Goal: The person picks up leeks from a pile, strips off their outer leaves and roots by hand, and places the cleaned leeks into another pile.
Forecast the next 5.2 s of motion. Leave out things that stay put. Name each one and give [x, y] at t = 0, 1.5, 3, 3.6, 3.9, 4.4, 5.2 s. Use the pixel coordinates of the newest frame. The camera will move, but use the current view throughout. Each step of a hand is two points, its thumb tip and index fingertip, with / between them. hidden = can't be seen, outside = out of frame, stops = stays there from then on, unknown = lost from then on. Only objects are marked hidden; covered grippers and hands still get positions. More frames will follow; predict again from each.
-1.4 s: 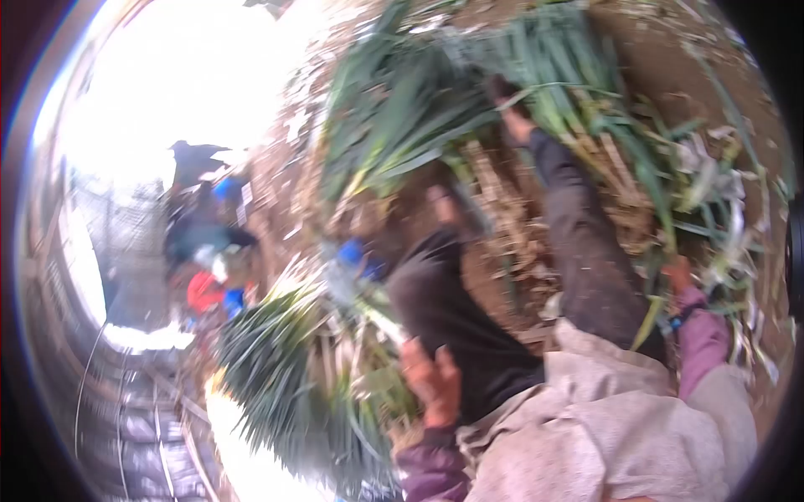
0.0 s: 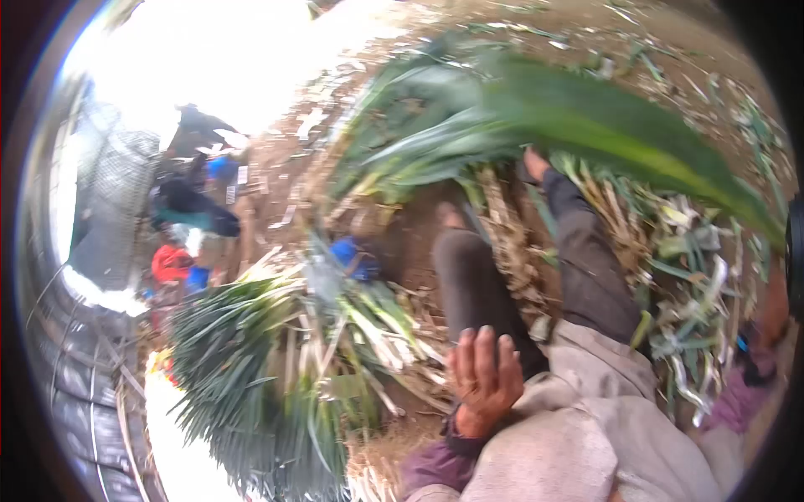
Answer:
thick leek with bushy roots: [710, 178] [605, 278] [584, 286] [579, 273] [531, 262] [602, 300] [568, 297]
left hand: [512, 354]/[501, 339] [555, 314]/[556, 295] [550, 311]/[544, 303] [559, 307]/[556, 303] [519, 300]/[517, 295] [570, 351]/[568, 331] [557, 317]/[549, 299]
right hand: [773, 242]/[780, 230] [628, 276]/[611, 298] [716, 267]/[705, 270] [672, 263]/[664, 278] [784, 289]/[776, 275] [614, 284]/[599, 289] [619, 286]/[613, 305]

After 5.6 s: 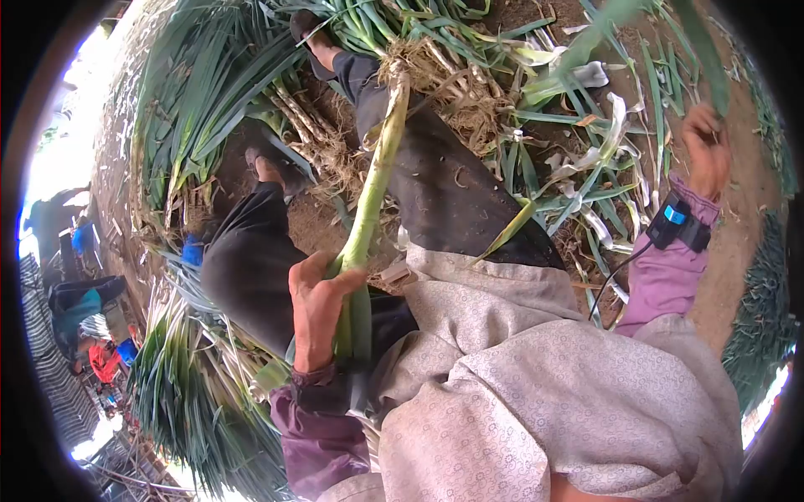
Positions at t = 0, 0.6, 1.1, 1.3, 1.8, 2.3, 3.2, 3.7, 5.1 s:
thick leek with bushy roots: [358, 245] [388, 246] [388, 243] [387, 242] [394, 244] [398, 246] [398, 245] [387, 241] [433, 246]
left hand: [359, 274]/[352, 278] [378, 271]/[389, 283] [378, 267]/[388, 281] [374, 272]/[384, 283] [385, 269]/[391, 280] [391, 276]/[396, 275] [389, 279]/[377, 278] [378, 274]/[359, 261] [409, 312]/[381, 284]
right hand: [721, 117]/[711, 104] [416, 238]/[409, 211] [410, 231]/[412, 217] [432, 185]/[450, 162] [425, 213]/[424, 203] [710, 48]/[710, 48] [423, 222]/[410, 200] [415, 210]/[413, 198] [663, 28]/[660, 32]

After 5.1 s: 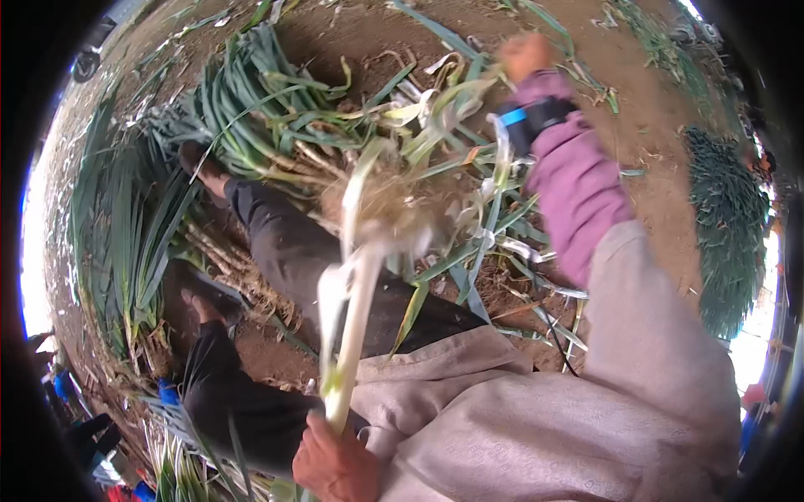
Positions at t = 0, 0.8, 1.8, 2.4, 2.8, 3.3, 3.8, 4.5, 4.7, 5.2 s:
thick leek with bushy roots: [345, 364] [315, 401] [304, 408] [282, 414] [303, 399] [332, 385] [338, 388] [331, 416] [314, 417] [313, 421]
left hand: [347, 423]/[316, 409] [325, 446]/[352, 440] [302, 425]/[332, 420] [283, 426]/[300, 409] [312, 420]/[330, 416] [348, 423]/[350, 425] [353, 425]/[353, 426] [334, 471]/[365, 463] [324, 468]/[358, 461] [319, 458]/[348, 456]
right hand: [508, 33]/[506, 39] [317, 320]/[319, 303] [298, 339]/[299, 323] [399, 195]/[401, 210] [328, 245]/[339, 249] [314, 277]/[291, 209] [325, 279]/[296, 210] [321, 241]/[305, 210] [349, 204]/[348, 194] [313, 289]/[283, 280]

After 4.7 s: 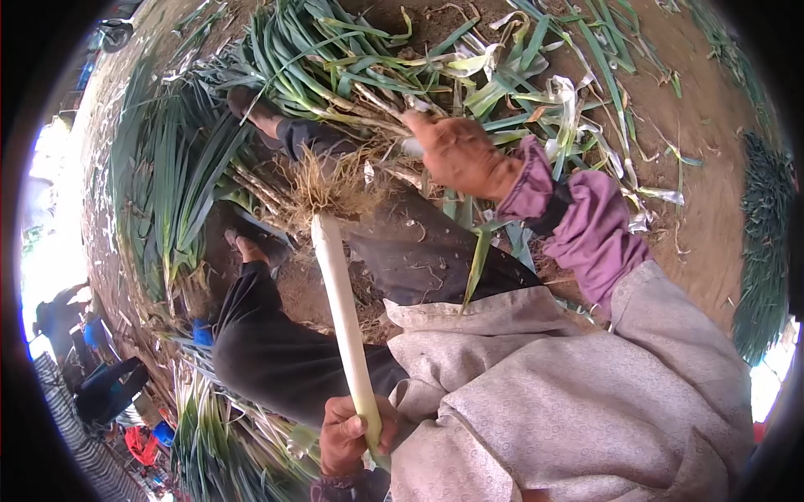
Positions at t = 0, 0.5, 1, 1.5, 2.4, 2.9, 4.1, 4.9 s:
thick leek with bushy roots: [354, 364] [353, 367] [350, 349] [334, 344] [330, 339] [354, 336] [355, 326] outside
left hand: [357, 420]/[392, 415] [352, 409]/[382, 409] [356, 382]/[354, 390] [334, 378]/[318, 384] [328, 372]/[313, 376] [338, 363]/[317, 350] [336, 356]/[322, 345] outside
right hand: [416, 141]/[415, 130] [372, 224]/[339, 212] [398, 236]/[381, 221] [385, 226]/[375, 215] [382, 225]/[378, 214] [384, 191]/[382, 184] [408, 174]/[417, 157] [297, 189]/[293, 181]

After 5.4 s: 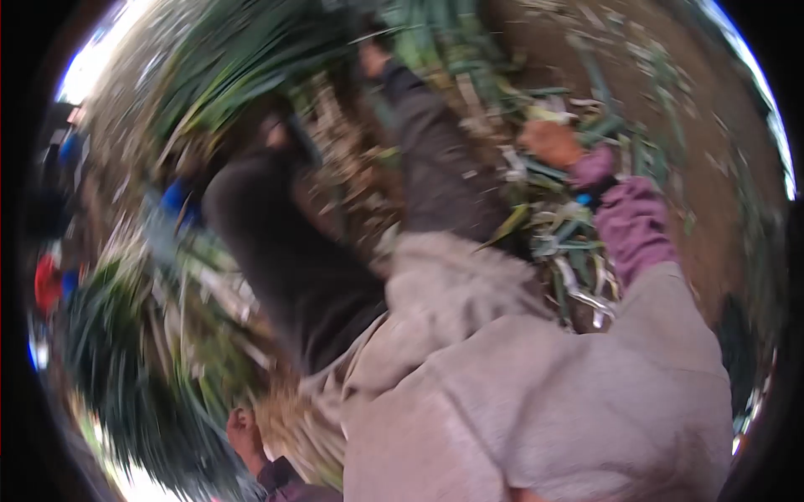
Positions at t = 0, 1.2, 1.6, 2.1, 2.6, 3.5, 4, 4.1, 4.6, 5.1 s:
slender leek: hidden [438, 97] [470, 107] [552, 161] [558, 140] [411, 98] [397, 123] [381, 126] [381, 131] [411, 172]
left hand: [246, 416]/[238, 412] [260, 183]/[254, 171] [269, 184]/[259, 171] [490, 162]/[514, 115] [507, 98]/[531, 63] [384, 137]/[367, 142] [375, 156]/[365, 162] [362, 154]/[356, 164] [364, 157]/[360, 174] [400, 197]/[385, 196]
right hand: [524, 141]/[529, 133] [471, 146]/[476, 149] [530, 171]/[533, 176] [676, 273]/[669, 275] [720, 229]/[706, 219] [525, 123]/[515, 103] [494, 137]/[505, 154] [554, 144]/[561, 160] [578, 145]/[588, 130] [428, 176]/[437, 156]

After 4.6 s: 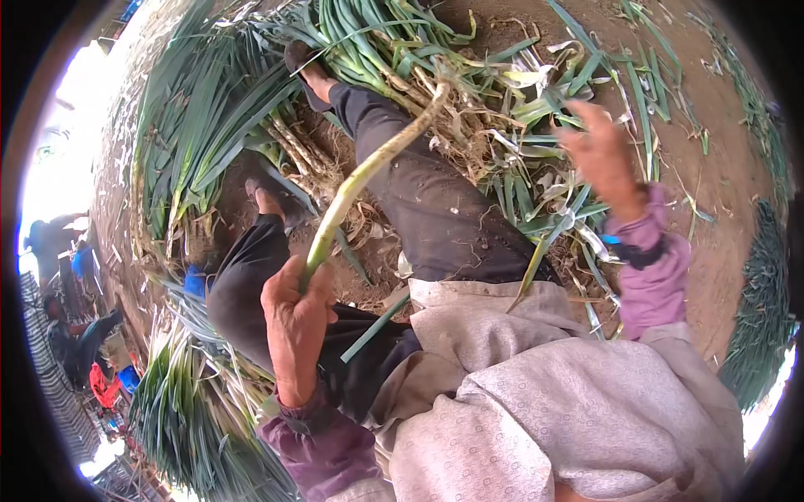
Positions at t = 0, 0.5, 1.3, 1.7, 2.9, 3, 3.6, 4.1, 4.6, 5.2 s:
slender leek: [329, 226] [375, 258] [387, 256] [394, 261] [389, 296] [394, 294] [395, 281] [403, 284] [405, 284] [425, 284]
left hand: [322, 266]/[328, 279] [375, 287]/[359, 293] [382, 290]/[366, 296] [377, 309]/[365, 302] [389, 322]/[377, 324] [390, 323]/[379, 323] [384, 319]/[372, 319] [383, 329]/[368, 315] [384, 328]/[368, 309] [404, 326]/[374, 308]
right hand: [564, 134]/[572, 108] [395, 256]/[396, 231] [420, 229]/[416, 214] [503, 100]/[501, 110] [349, 250]/[353, 232] [339, 238]/[345, 220] [418, 272]/[414, 258] [458, 123]/[451, 118] [431, 261]/[431, 254] [454, 211]/[463, 204]

